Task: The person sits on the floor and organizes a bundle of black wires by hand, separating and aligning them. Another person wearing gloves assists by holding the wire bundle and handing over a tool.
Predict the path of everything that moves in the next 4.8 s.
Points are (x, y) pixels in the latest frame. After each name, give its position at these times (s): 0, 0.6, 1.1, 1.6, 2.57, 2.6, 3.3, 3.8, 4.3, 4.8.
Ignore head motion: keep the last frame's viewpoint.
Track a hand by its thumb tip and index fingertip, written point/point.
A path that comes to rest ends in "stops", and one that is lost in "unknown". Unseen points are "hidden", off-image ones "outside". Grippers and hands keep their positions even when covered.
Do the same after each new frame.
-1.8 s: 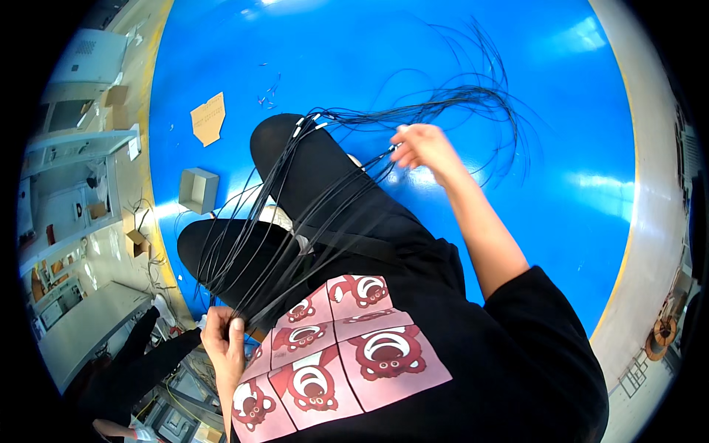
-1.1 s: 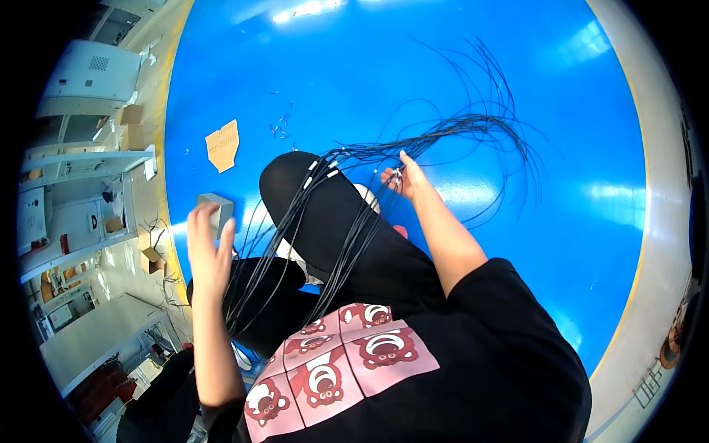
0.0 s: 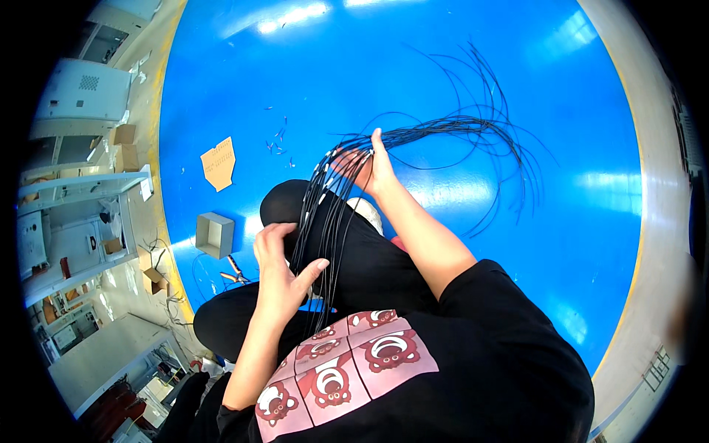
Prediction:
large bundle of black wires with white labels: (323, 186) (280, 194) (269, 235) (299, 240) (317, 246) (319, 245) (323, 253) (317, 260) (314, 248) (316, 250)
left hand: (322, 262)/(291, 227) (238, 298)/(241, 305) (219, 337)/(215, 341) (255, 326)/(257, 334) (277, 337)/(268, 336) (277, 337)/(268, 335) (286, 319)/(277, 307) (279, 313)/(278, 316) (263, 307)/(264, 311) (280, 321)/(273, 318)
right hand: (381, 129)/(344, 147) (378, 146)/(365, 156) (551, 47)/(534, 42) (537, 127)/(539, 121) (371, 135)/(370, 135) (371, 139)/(371, 140) (423, 140)/(421, 144) (314, 282)/(309, 282) (288, 299)/(284, 301) (293, 309)/(289, 310)

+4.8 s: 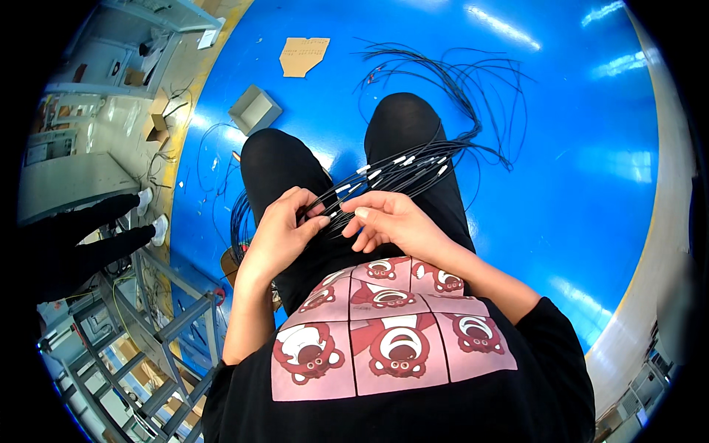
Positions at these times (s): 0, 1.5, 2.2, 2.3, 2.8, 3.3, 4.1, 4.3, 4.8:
large bundle of black wires with white labels: (374, 177) (425, 168) (405, 178) stops
small bundle of black wires with white labels: hidden (481, 176) (196, 212) (137, 212) (86, 192) (83, 148) (373, 62) (440, 160) (460, 170)
left hand: (323, 219)/(316, 211) (363, 212)/(356, 226) (121, 239)/(132, 249) (74, 256)/(84, 259) (35, 276)/(45, 279) (43, 225)/(55, 231) (287, 79)/(285, 109) (397, 156)/(390, 172) (405, 157)/(397, 174)
right hand: (360, 211)/(345, 212) (579, 115)/(570, 104) (536, 108)/(532, 103) (526, 105)/(524, 99) (507, 103)/(510, 103) (519, 133)/(511, 133) (664, 201)/(661, 205) (569, 166)/(552, 160) (440, 175)/(419, 171)

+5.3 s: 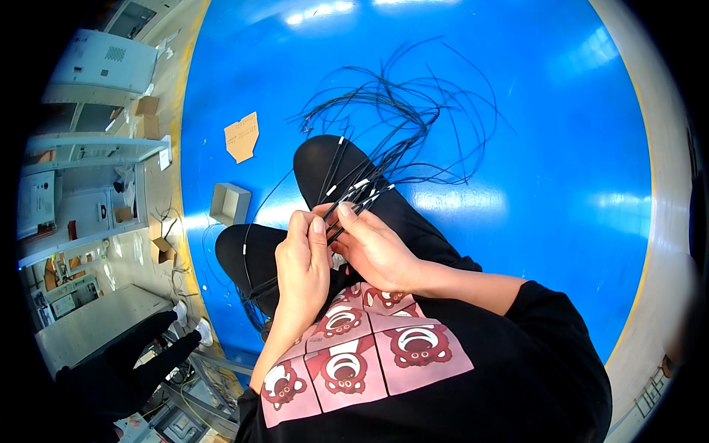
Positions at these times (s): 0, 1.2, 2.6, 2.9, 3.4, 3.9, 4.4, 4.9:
small bundle of black wires with white labels: (363, 195) (372, 190) (383, 185) (396, 177) (387, 178) (410, 176) (451, 122) (363, 125)
left hand: (319, 218)/(327, 228) (314, 244)/(317, 252) (335, 262)/(334, 272) (333, 273)/(330, 282) (336, 258)/(339, 258) (362, 255)/(364, 260) (306, 299)/(311, 302) (316, 205)/(323, 202)
right hand: (347, 200)/(323, 217) (371, 187)/(341, 201) (387, 185)/(363, 191) (398, 177)/(386, 180) (390, 178)/(367, 192) (413, 169)/(402, 178) (463, 98)/(450, 105) (363, 120)/(337, 135)

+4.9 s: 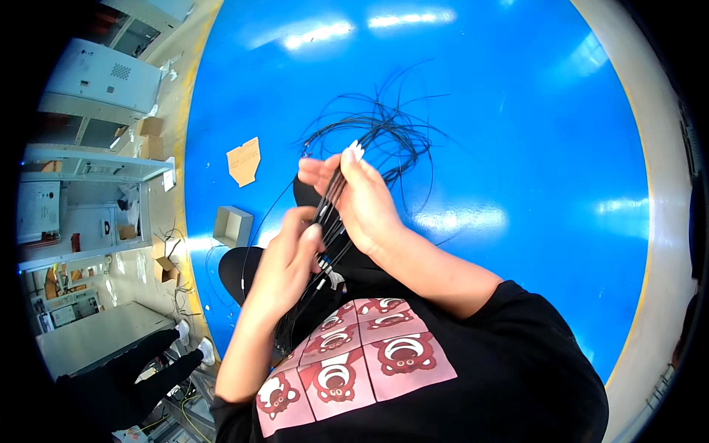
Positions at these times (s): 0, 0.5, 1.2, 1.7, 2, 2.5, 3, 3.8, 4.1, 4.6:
small bundle of black wires with white labels: (353, 153) (415, 137) (370, 159) (371, 158) (368, 157) (363, 163) (239, 184) (345, 202) (307, 203) (265, 214)
left hand: (313, 228)/(319, 225) (366, 241)/(369, 247) (349, 179)/(355, 176) (350, 181)/(357, 188) (346, 179)/(352, 192) (327, 184)/(336, 193) (203, 217)/(216, 220) (308, 210)/(303, 221) (254, 219)/(253, 235) (242, 238)/(234, 251)
right hand: (353, 149)/(330, 163) (428, 112)/(415, 117) (366, 161)/(338, 161) (377, 163)/(353, 167) (377, 159)/(357, 164) (397, 152)/(384, 154) (537, 107)/(534, 99) (325, 189)/(331, 203) (274, 219)/(306, 229) (278, 217)/(294, 214)

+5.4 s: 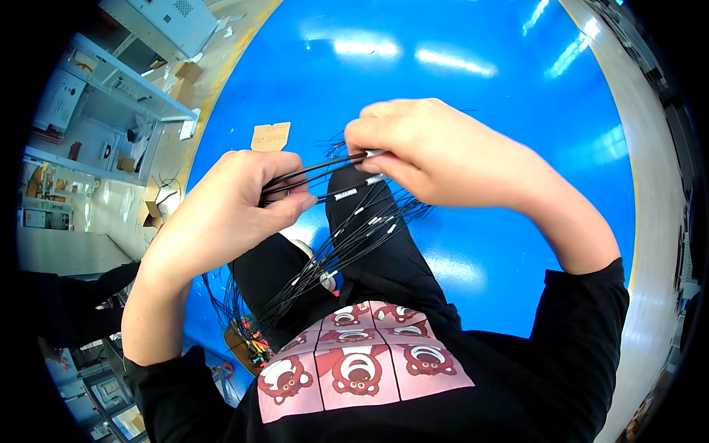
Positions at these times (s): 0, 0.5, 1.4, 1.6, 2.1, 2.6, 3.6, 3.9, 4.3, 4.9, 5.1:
small bundle of black wires with white labels: (349, 172) (337, 152) (297, 121) (340, 157) (346, 156) (375, 133) (382, 75) (335, 80) (290, 118) (251, 114) (247, 118)
left hand: (309, 201)/(289, 204) (270, 181)/(249, 187) (206, 148)/(191, 163) (261, 159)/(239, 173) (294, 147)/(270, 163) (165, 126)/(154, 161) (96, 197)/(107, 207) (133, 189)/(137, 175) (201, 134)/(201, 156) (157, 142)/(162, 170) (149, 148)/(156, 174)
right hand: (371, 161)/(364, 154) (431, 177)/(437, 165) (522, 178)/(508, 160) (494, 140)/(471, 112) (301, 156)/(316, 182) (380, 145)/(402, 176) (380, 73)/(396, 97) (300, 83)/(329, 102) (262, 114)/(273, 127) (357, 76)/(340, 80) (375, 99)/(360, 96)

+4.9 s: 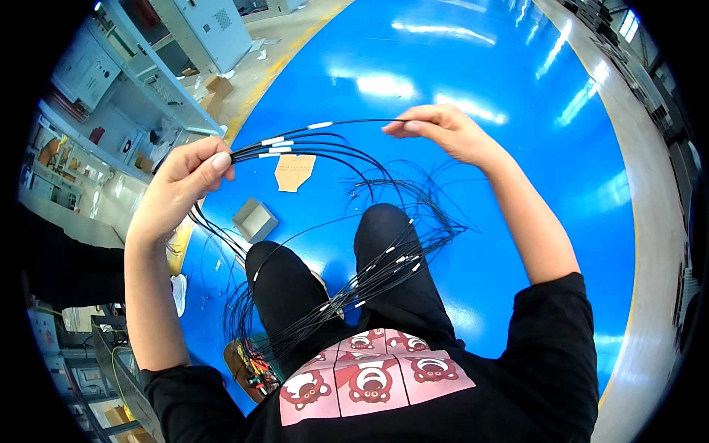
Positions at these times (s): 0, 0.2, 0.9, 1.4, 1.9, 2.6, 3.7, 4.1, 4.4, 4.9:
large bundle of black wires with white labels: (379, 277) (379, 277) (356, 297) (355, 301) (350, 302) (352, 281) (358, 275) (373, 270) (372, 272) (371, 265)
small bundle of black wires with white labels: (282, 142) (278, 145) (262, 108) (293, 174) stops
left hand: (229, 153)/(225, 181) (218, 156)/(216, 182) (228, 122)/(226, 121) (242, 269)/(249, 268) (316, 327)/(306, 318) (301, 293)/(303, 297) (315, 297)/(312, 294) (316, 280)/(316, 282) (331, 282)/(325, 279) (331, 269)/(328, 264)
right hand: (406, 129)/(390, 130) (415, 150)/(401, 145) (355, 284)/(345, 280) (353, 293)/(349, 287) (348, 297)/(347, 291) (363, 305)/(356, 295) (372, 283)/(370, 268) (408, 244)/(405, 229) (402, 251)/(402, 243) (390, 236)/(386, 230)

